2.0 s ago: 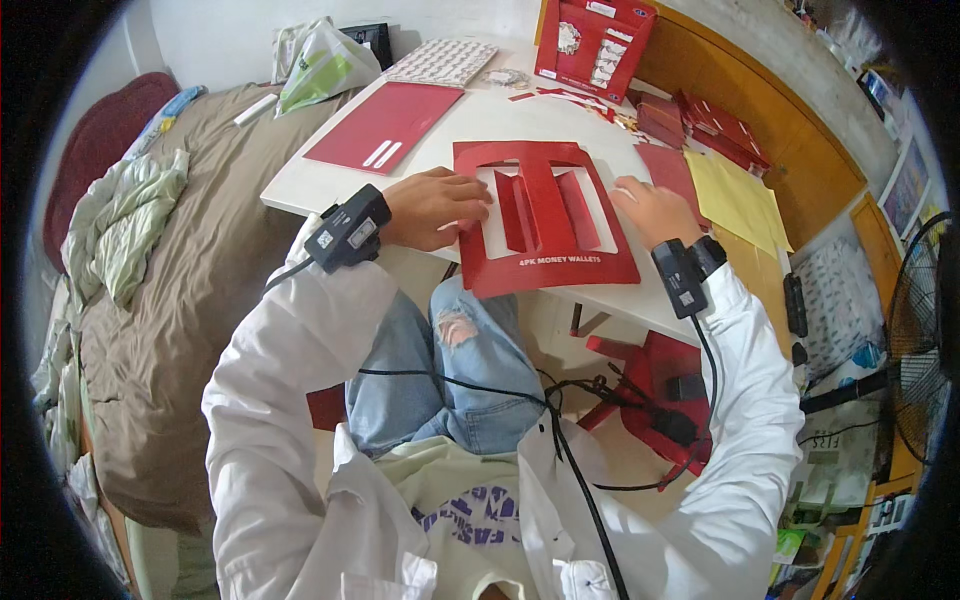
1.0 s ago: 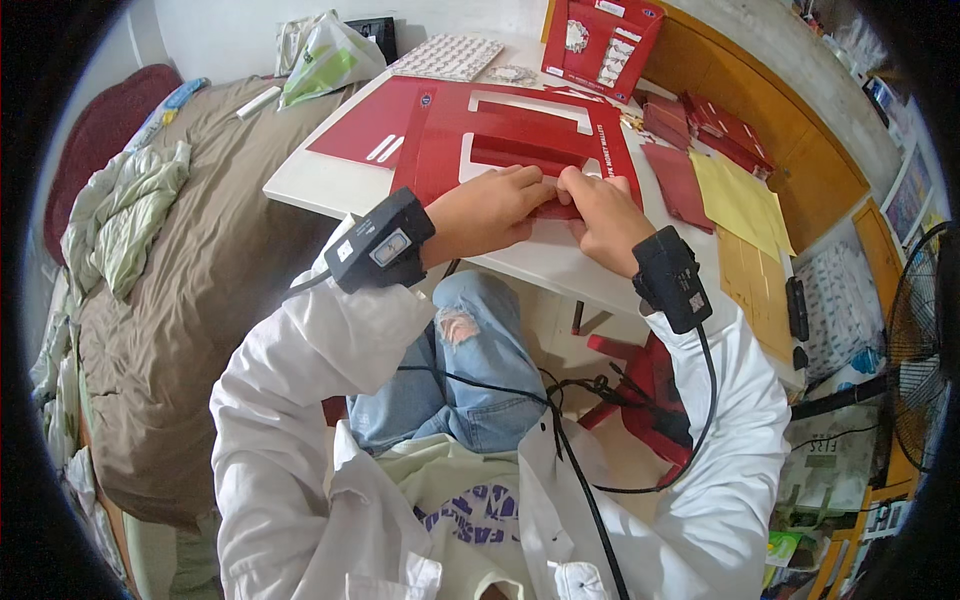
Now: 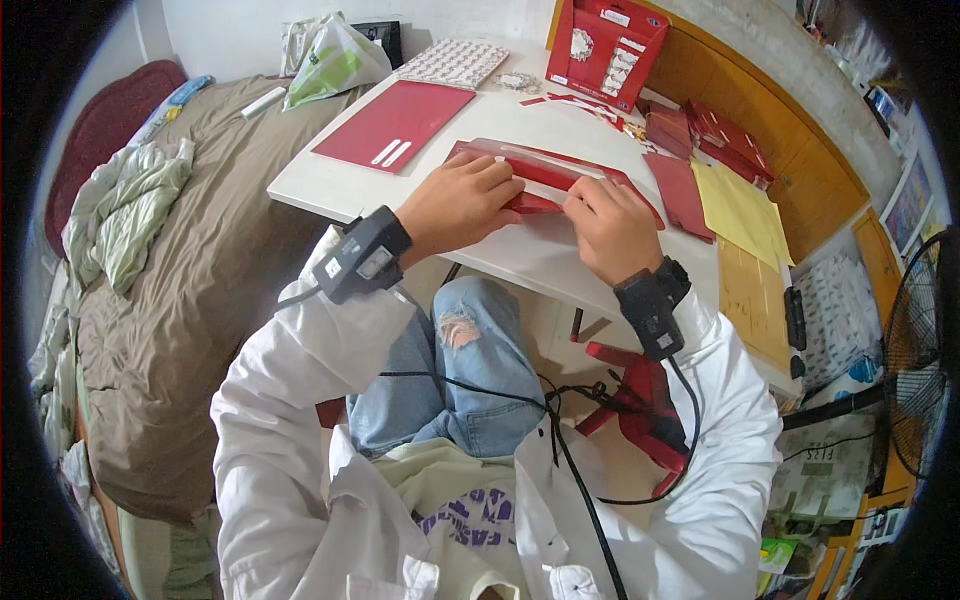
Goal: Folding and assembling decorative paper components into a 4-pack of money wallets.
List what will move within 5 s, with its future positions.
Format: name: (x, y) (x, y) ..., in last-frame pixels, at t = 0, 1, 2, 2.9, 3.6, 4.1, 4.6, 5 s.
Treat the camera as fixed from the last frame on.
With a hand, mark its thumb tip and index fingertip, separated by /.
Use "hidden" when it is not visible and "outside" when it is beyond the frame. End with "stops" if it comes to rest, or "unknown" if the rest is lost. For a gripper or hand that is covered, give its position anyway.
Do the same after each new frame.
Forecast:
red die-cut cardboard money wallet package: (543, 180) (543, 181) (571, 180) (547, 187) (517, 171) (508, 175) (516, 181) (512, 184)
left hand: (517, 222)/(517, 189) (510, 242)/(530, 204) (513, 244)/(532, 216) (485, 223)/(485, 210) (525, 223)/(535, 207) (526, 238)/(532, 225) (491, 224)/(529, 195) (493, 222)/(534, 188)
right hand: (577, 219)/(572, 210) (550, 229)/(550, 221) (559, 239)/(558, 234) (574, 230)/(568, 221) (569, 225)/(568, 210) (564, 239)/(569, 230) (569, 251)/(575, 223) (583, 252)/(578, 217)

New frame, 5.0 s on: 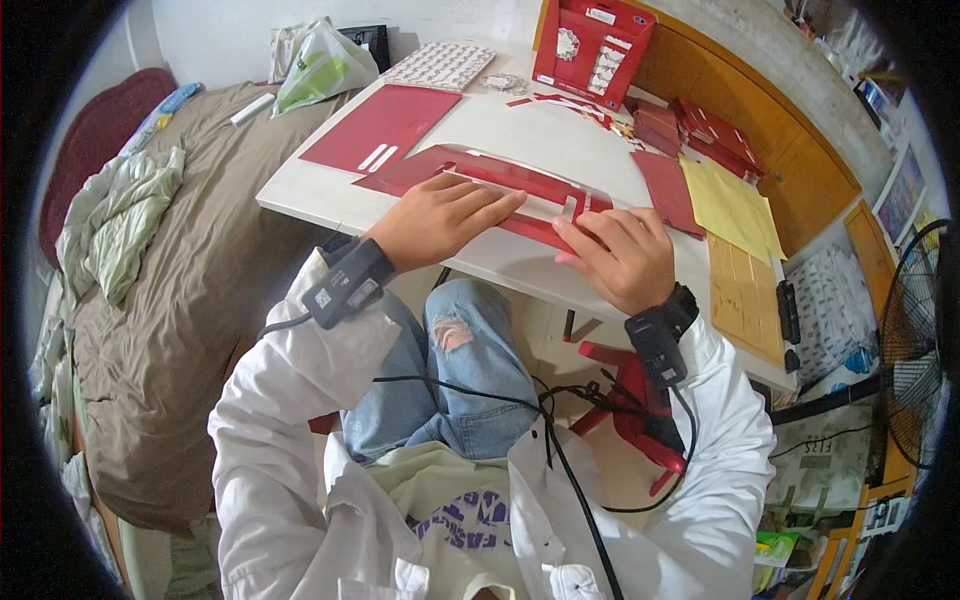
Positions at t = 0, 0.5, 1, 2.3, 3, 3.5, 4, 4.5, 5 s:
red die-cut cardboard money wallet package: (498, 186) (547, 200) (540, 197) (534, 206) (537, 205) (540, 210) (529, 215) (532, 211) (541, 205)
left hand: (480, 224)/(520, 189) (457, 249)/(500, 204) (518, 255)/(531, 221) (524, 275)/(529, 235) (514, 279)/(537, 238) (522, 250)/(517, 231) (520, 260)/(512, 248) (529, 267)/(525, 253) (526, 268)/(541, 247)
right hand: (571, 253)/(565, 218) (597, 242)/(580, 220) (569, 258)/(567, 228) (550, 286)/(553, 248) (551, 267)/(555, 250) (551, 282)/(558, 255) (544, 291)/(548, 263) (550, 280)/(549, 265) (556, 263)/(555, 255)

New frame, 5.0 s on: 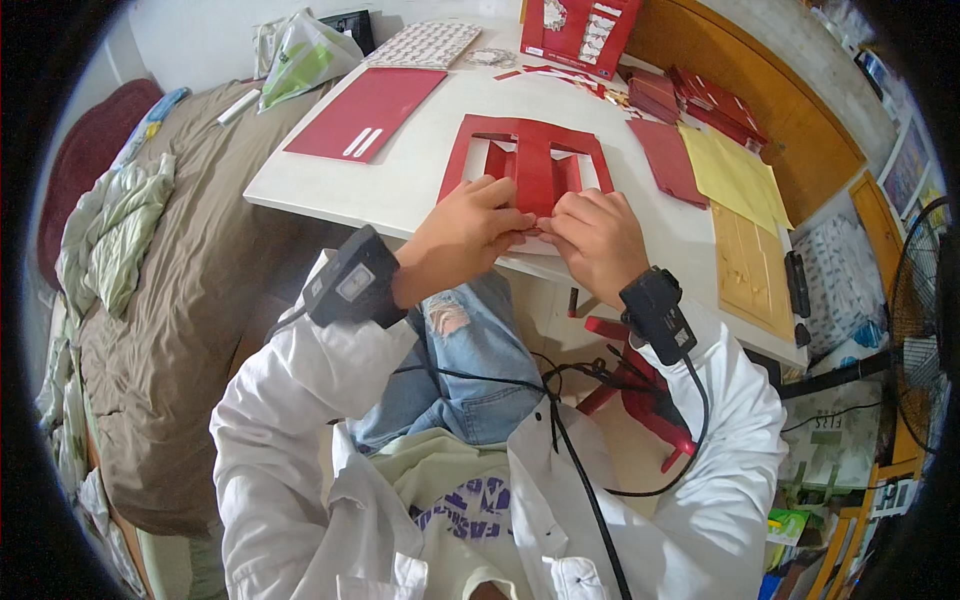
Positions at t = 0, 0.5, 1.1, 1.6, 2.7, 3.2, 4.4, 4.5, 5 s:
red die-cut cardboard money wallet package: (533, 178) (533, 178) (552, 179) (564, 178) (572, 177) (550, 173) (513, 167) (507, 169) (498, 158)
left hand: (520, 245)/(535, 223) (511, 243)/(515, 225) (503, 237)/(504, 218) (493, 255)/(512, 206) (492, 222)/(497, 203) (483, 230)/(485, 213) (544, 218)/(565, 189) (546, 217)/(564, 189) (541, 197)/(554, 174)
right hand: (552, 238)/(550, 230) (548, 238)/(547, 233) (540, 233)/(545, 234) (538, 231)/(540, 227) (537, 221)/(531, 205) (559, 224)/(561, 213) (590, 246)/(584, 191) (588, 243)/(584, 189) (592, 233)/(586, 212)

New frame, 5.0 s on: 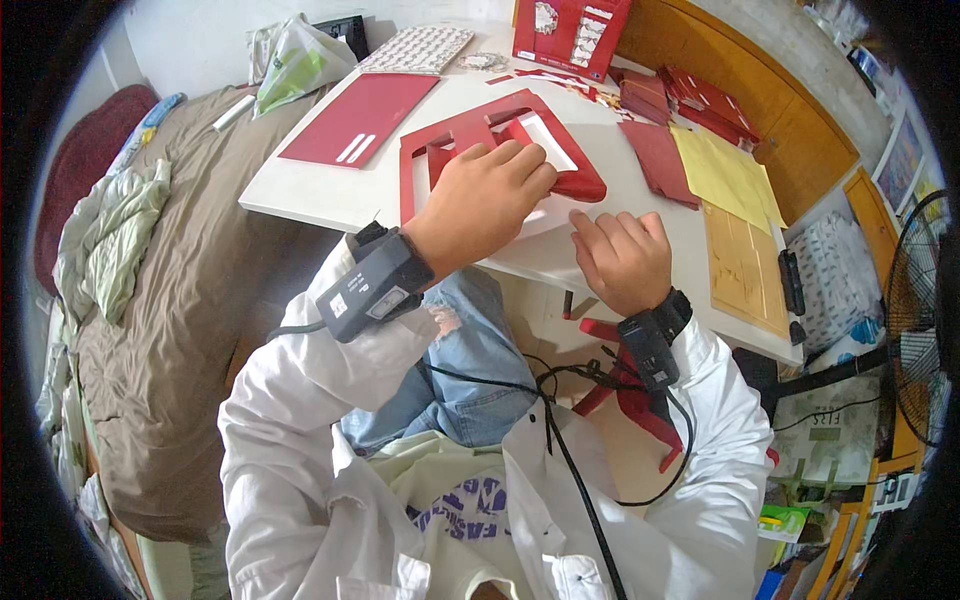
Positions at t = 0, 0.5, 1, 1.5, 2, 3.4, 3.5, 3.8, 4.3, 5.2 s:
red die-cut cardboard money wallet package: (487, 162) (471, 168) (473, 174) (486, 172) (513, 172) (515, 164) (516, 164) (533, 163) stops
left hand: (531, 200)/(544, 177) (533, 216)/(541, 203) (529, 230)/(534, 216) (507, 233)/(518, 218) (477, 220)/(496, 190) (558, 195)/(564, 188) (560, 195)/(566, 187) (532, 224)/(541, 213) (522, 216)/(553, 188) (473, 205)/(503, 194)
right hand: (582, 235)/(576, 214) (588, 222)/(589, 210) (571, 226)/(577, 226) (557, 229)/(558, 223) (565, 225)/(566, 219) (572, 209)/(567, 178) (574, 209)/(569, 178) (578, 215)/(582, 183) (574, 223)/(568, 191) (589, 215)/(572, 196)

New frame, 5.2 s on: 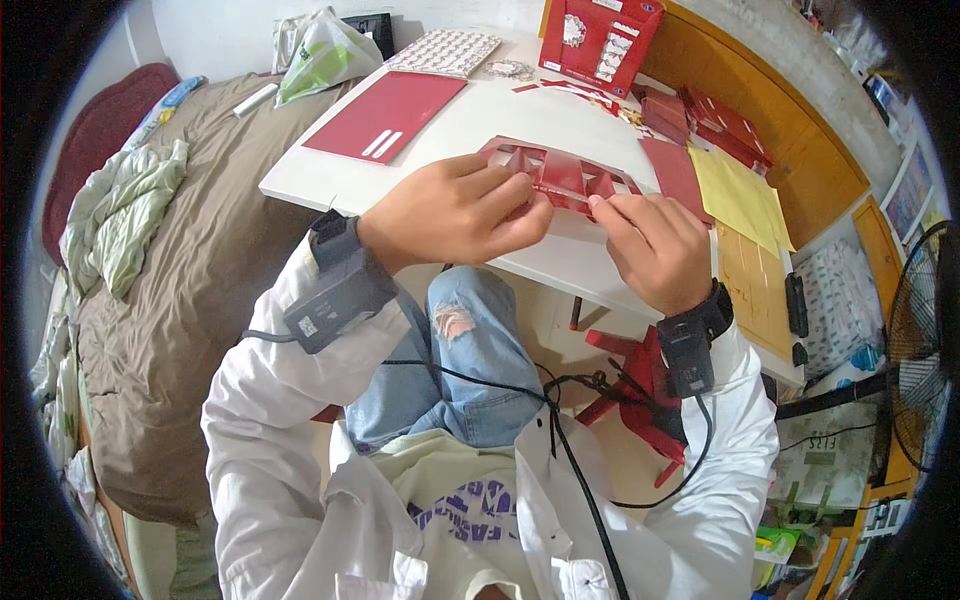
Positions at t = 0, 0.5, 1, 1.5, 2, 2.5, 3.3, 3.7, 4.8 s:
red die-cut cardboard money wallet package: (561, 177) (568, 191) (559, 190) (550, 196) (542, 192) (547, 188) (548, 177) (567, 182) (581, 180)
left hand: (502, 210)/(534, 201) (529, 232)/(547, 226) (574, 246)/(578, 220) (576, 259)/(583, 231) (572, 251)/(574, 238) (556, 229)/(558, 217) (512, 214)/(518, 192) (512, 219)/(515, 203) (536, 206)/(551, 181)
right hand: (612, 227)/(598, 207) (613, 245)/(607, 235) (601, 225)/(615, 227) (607, 246)/(619, 258) (602, 247)/(604, 233) (626, 239)/(625, 221) (617, 229)/(620, 221) (596, 232)/(598, 222) (596, 206)/(590, 185)

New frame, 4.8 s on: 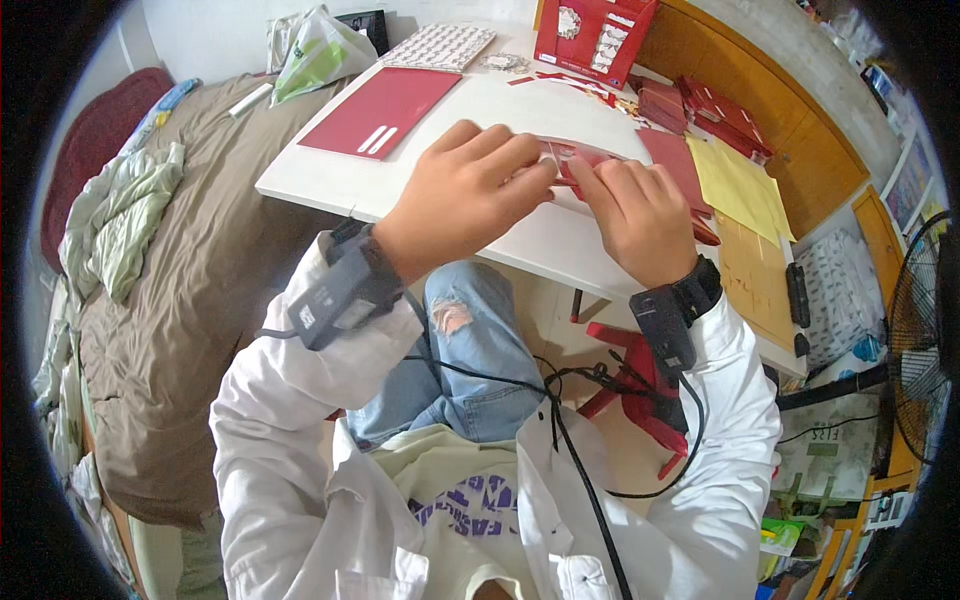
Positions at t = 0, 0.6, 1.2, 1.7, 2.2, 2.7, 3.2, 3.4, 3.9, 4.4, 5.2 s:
red die-cut cardboard money wallet package: (578, 169) (584, 172) (605, 164) (597, 138) (597, 134) (606, 145) (597, 136) (604, 136) stops
left hand: (532, 197)/(547, 172) (530, 193)/(545, 171) (518, 185)/(536, 172) (452, 106)/(458, 99) (449, 101)/(469, 71) (564, 123)/(604, 94) (606, 145)/(628, 125) (502, 95)/(502, 69) (471, 95)/(478, 79) (475, 67)/(490, 55) (500, 98)/(525, 76)
right hand: (593, 196)/(586, 174) (622, 192)/(603, 163) (660, 182)/(659, 139) (705, 192)/(736, 159) (714, 193)/(745, 175) (698, 201)/(715, 183) (683, 197)/(698, 177) (715, 193)/(731, 174) (716, 188)/(730, 169) (720, 180)/(747, 159) (731, 168)/(730, 140)

